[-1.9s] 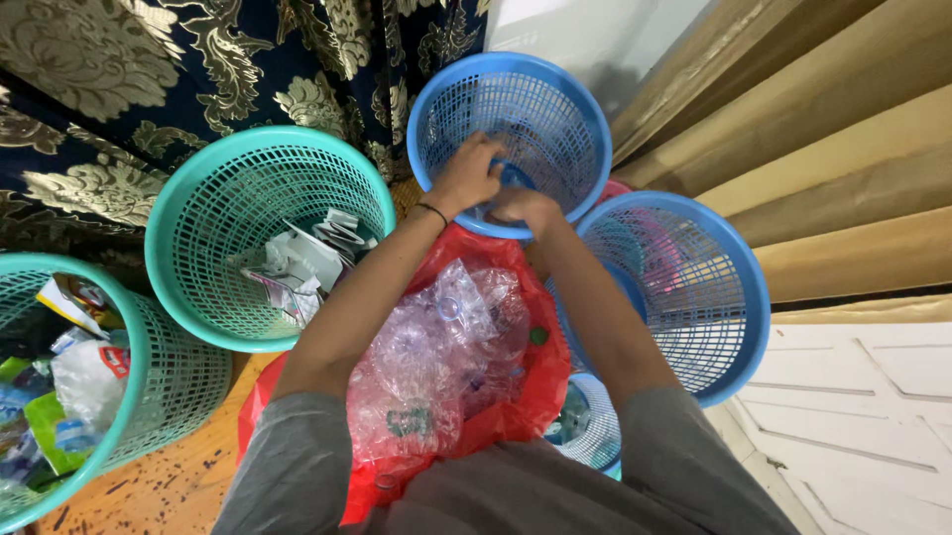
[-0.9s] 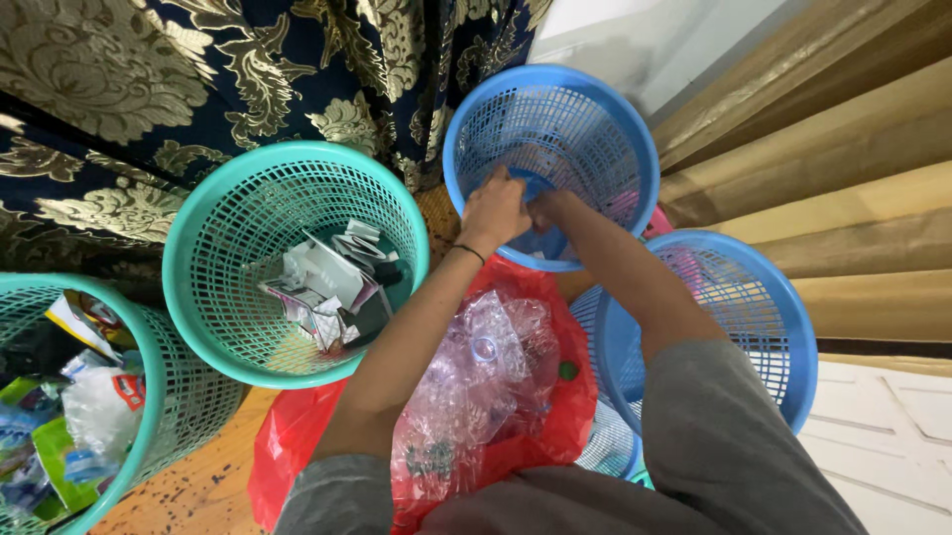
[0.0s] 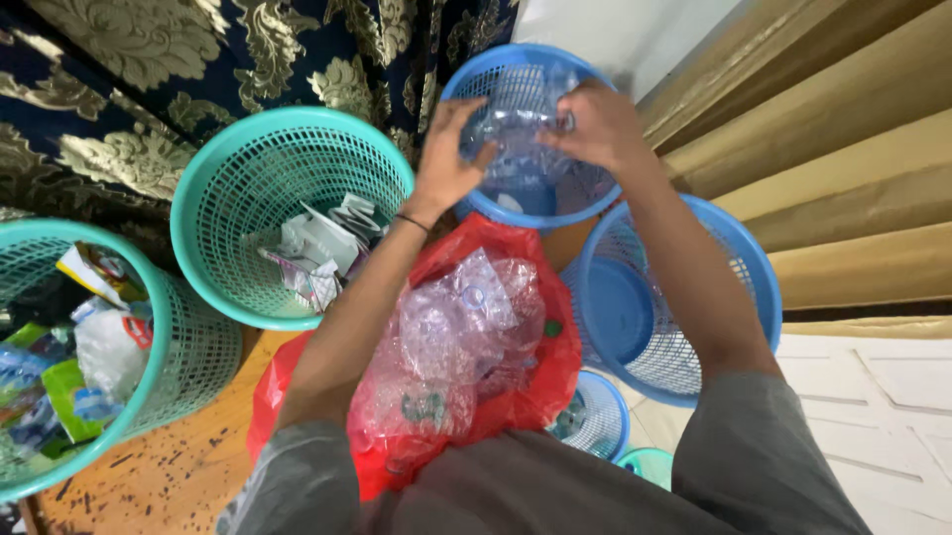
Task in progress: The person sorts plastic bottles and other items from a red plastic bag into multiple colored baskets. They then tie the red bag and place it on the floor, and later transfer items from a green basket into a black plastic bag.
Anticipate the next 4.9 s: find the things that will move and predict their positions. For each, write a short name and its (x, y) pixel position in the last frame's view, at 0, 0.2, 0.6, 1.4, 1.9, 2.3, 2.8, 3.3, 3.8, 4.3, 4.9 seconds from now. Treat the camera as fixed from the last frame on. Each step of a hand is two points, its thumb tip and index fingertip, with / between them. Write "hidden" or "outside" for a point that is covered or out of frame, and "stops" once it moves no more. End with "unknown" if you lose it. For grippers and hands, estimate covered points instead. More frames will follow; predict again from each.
bunch of crushed clear bottles: (524, 131) (502, 144) (462, 255) (396, 378) (402, 364) (418, 351) (418, 351) hidden hidden hidden hidden
left hand: (490, 148)/(483, 103) (453, 176)/(441, 126) (398, 358)/(384, 280) (343, 403)/(338, 356) (351, 348)/(349, 364) (369, 341)/(350, 321) (475, 254)/(469, 233) (473, 156)/(491, 145) (492, 165)/(491, 157) (492, 167)/(499, 157) (489, 134)/(504, 122)
right hand: (538, 144)/(562, 125) (525, 163)/(555, 145) (480, 309)/(493, 278) (431, 422)/(420, 346) (428, 407)/(419, 337) (453, 342)/(454, 276) (488, 218)/(485, 176) (495, 179)/(497, 161) (492, 194)/(498, 191) (483, 198)/(486, 213) (507, 177)/(504, 162)

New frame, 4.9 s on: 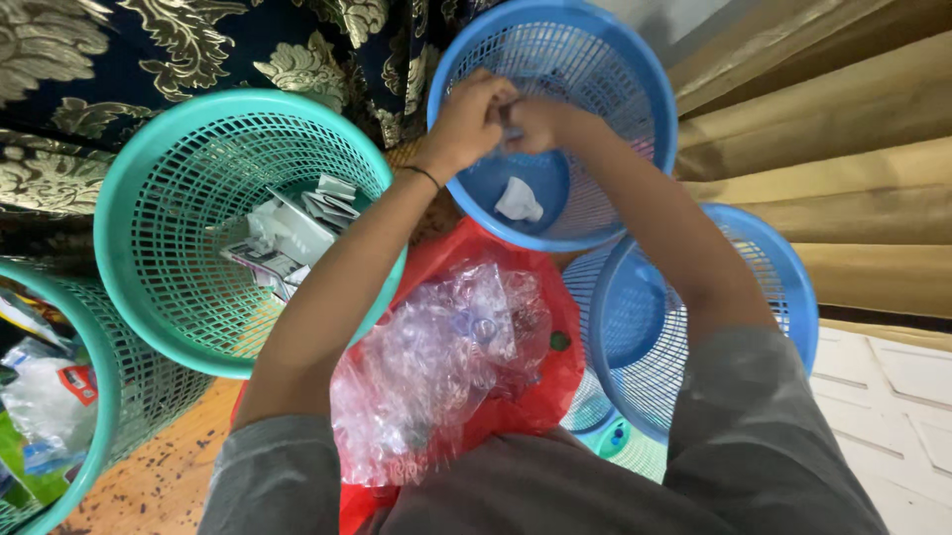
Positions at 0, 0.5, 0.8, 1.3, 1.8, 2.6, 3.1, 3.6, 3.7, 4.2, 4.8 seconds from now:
crushed clear plastic bottle: (510, 131) (506, 231) (498, 370) (506, 380) (504, 391) hidden hidden hidden hidden hidden hidden
left hand: (490, 115)/(510, 100) (473, 174)/(473, 145) (493, 289)/(490, 271) (511, 394)/(529, 383) (506, 376)/(516, 361) (522, 229)/(529, 204) (510, 151)/(526, 124) (517, 139)/(513, 131) (514, 141)/(509, 137) (502, 157)/(506, 155) (512, 124)/(529, 104)
right hand: (510, 152)/(508, 131) (518, 262)/(489, 223) (522, 394)/(495, 366) (545, 394)/(517, 392) (553, 405)/(498, 391) (546, 261)/(527, 232) (531, 184)/(515, 156) (523, 161)/(510, 141) (519, 162)/(510, 145) (488, 162)/(490, 158) (511, 160)/(502, 149)

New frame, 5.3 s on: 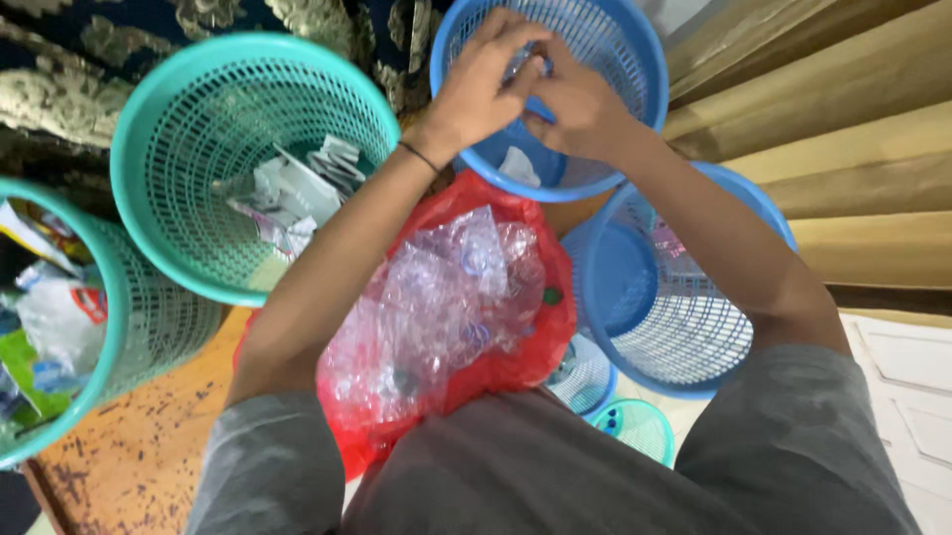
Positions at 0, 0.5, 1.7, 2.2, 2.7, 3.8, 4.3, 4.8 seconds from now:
crushed clear plastic bottle: (521, 67) (478, 255) hidden hidden hidden hidden hidden hidden
crumpled white plastic cup: (518, 168) (518, 168) (518, 168) (518, 168) (518, 168) (517, 204) (527, 137) (528, 237)
left hand: (534, 67)/(545, 37) (480, 222)/(482, 216) (533, 235)/(548, 214) (546, 171)/(562, 136) (527, 114)/(538, 44) (520, 149)/(522, 105) (527, 82)/(550, 58) (410, 231)/(432, 208)
right hand: (529, 125)/(518, 89) (510, 285)/(476, 270) (557, 262)/(526, 248) (554, 218)/(544, 187) (526, 153)/(527, 133) (515, 189)/(510, 177) (516, 119)/(510, 101) (562, 240)/(550, 207)

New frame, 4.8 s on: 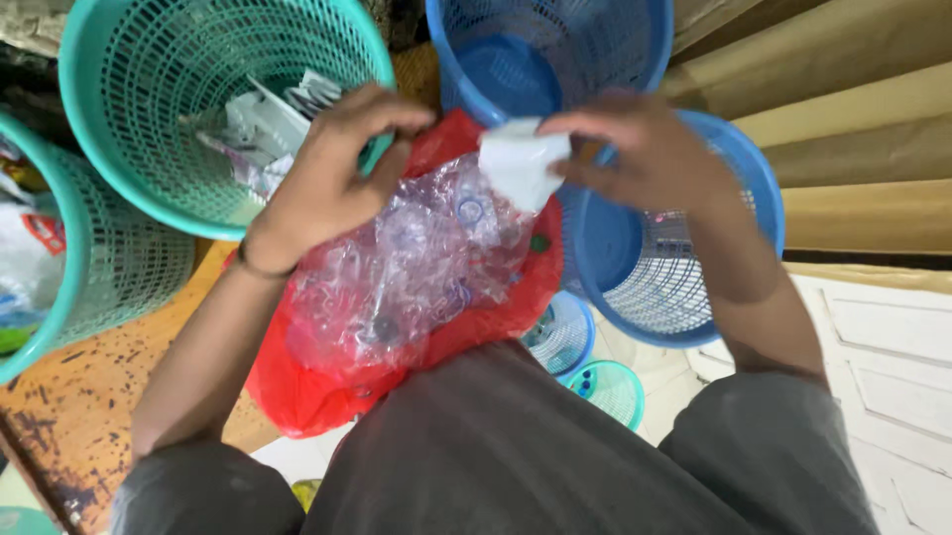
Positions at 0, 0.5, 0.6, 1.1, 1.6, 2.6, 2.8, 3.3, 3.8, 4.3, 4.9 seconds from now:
red plastic bag: (409, 275) (409, 275) (409, 275) (409, 275) (391, 260) (381, 283) (384, 295) (401, 314) (377, 315) (385, 280) (369, 305)
crumpled white plastic cup: (522, 162) (451, 261) (450, 268) (474, 273) (470, 286) (463, 313) (463, 313) (463, 313) hidden hidden hidden
left hand: (399, 149)/(423, 121) (369, 373)/(379, 357) (390, 385)/(397, 371) (476, 308)/(506, 253) (483, 295)/(497, 248) (459, 315)/(480, 268) (464, 310)/(485, 263) (433, 294)/(429, 230) (348, 413)/(340, 383) (280, 420)/(293, 408) (267, 413)/(249, 407)
right hand: (556, 168)/(546, 132) (474, 281)/(468, 249) (468, 281)/(462, 248) (521, 239)/(508, 218) (521, 171)/(517, 169) (546, 208)/(549, 165) (577, 236)/(566, 159) (642, 310)/(641, 167) (555, 286)/(603, 194) (449, 327)/(462, 253) (405, 377)/(384, 338)

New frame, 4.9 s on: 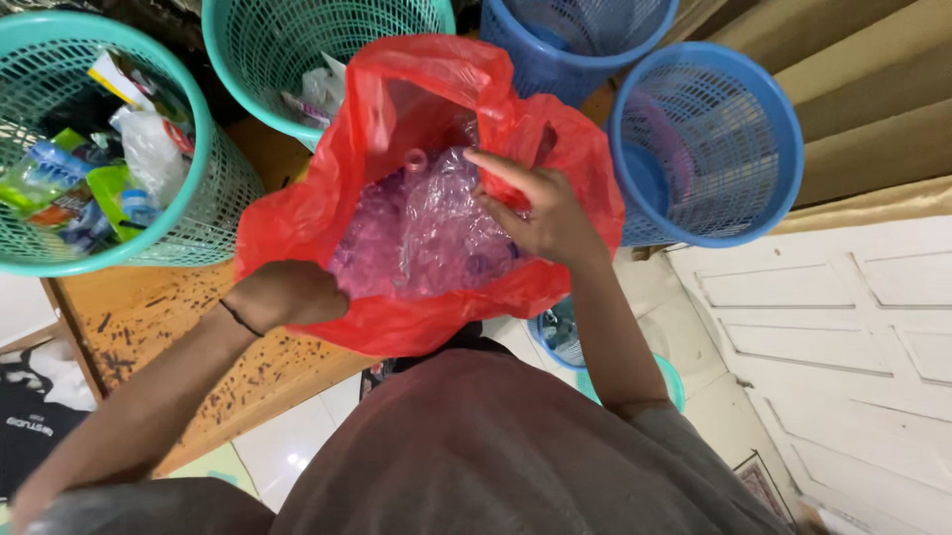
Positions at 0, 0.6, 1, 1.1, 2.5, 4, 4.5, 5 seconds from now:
red plastic bag: (431, 208) (418, 204) (425, 204) (428, 202) (437, 218) (429, 257) (539, 534) outside
left hand: (345, 296)/(325, 299) (268, 259)/(263, 257) (322, 234)/(326, 206) (339, 228)/(344, 185) (444, 240)/(462, 184) (375, 290)/(365, 294) (345, 479)/(395, 467) outside/(466, 523)
right hand: (482, 205)/(470, 152) (467, 202)/(455, 146) (452, 215)/(446, 141) (459, 212)/(465, 138) (458, 229)/(454, 219) (521, 342)/(519, 336) outside/(792, 529) outside

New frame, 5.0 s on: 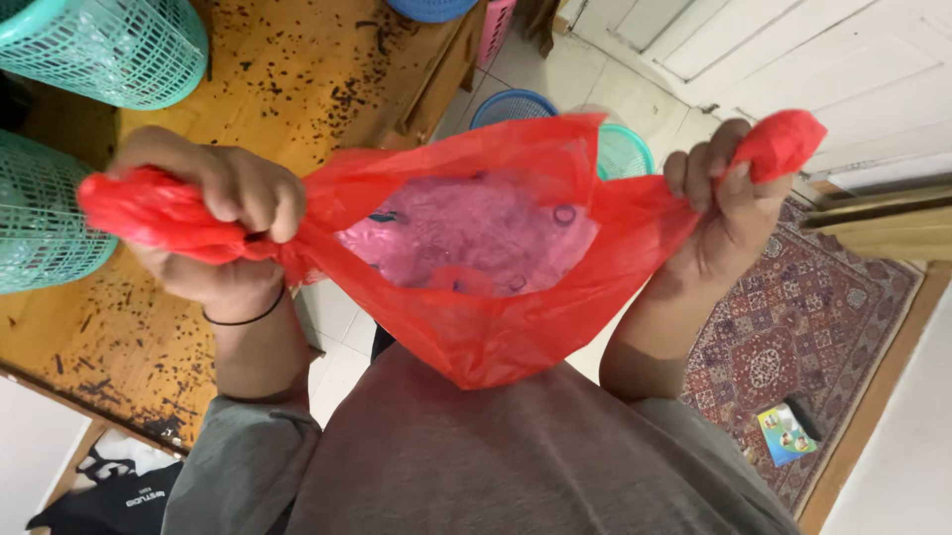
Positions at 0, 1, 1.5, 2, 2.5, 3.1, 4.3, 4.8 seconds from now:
red plastic bag: (469, 245) (570, 270) (510, 255) (487, 233) (488, 218) (495, 216) (501, 220) (491, 220)
left hand: (138, 229)/(202, 200) (563, 212)/(578, 227) (496, 211)/(507, 218) (467, 210)/(470, 202) (447, 216)/(446, 211) (449, 230)/(457, 211) (453, 230)/(444, 221) (446, 234)/(442, 234)
right hand: (740, 173)/(746, 166) (747, 296)/(760, 305) (593, 279)/(594, 267) (541, 260)/(538, 251) (547, 244)/(545, 237) (538, 240)/(543, 225) (559, 244)/(571, 232) (543, 244)/(561, 229)

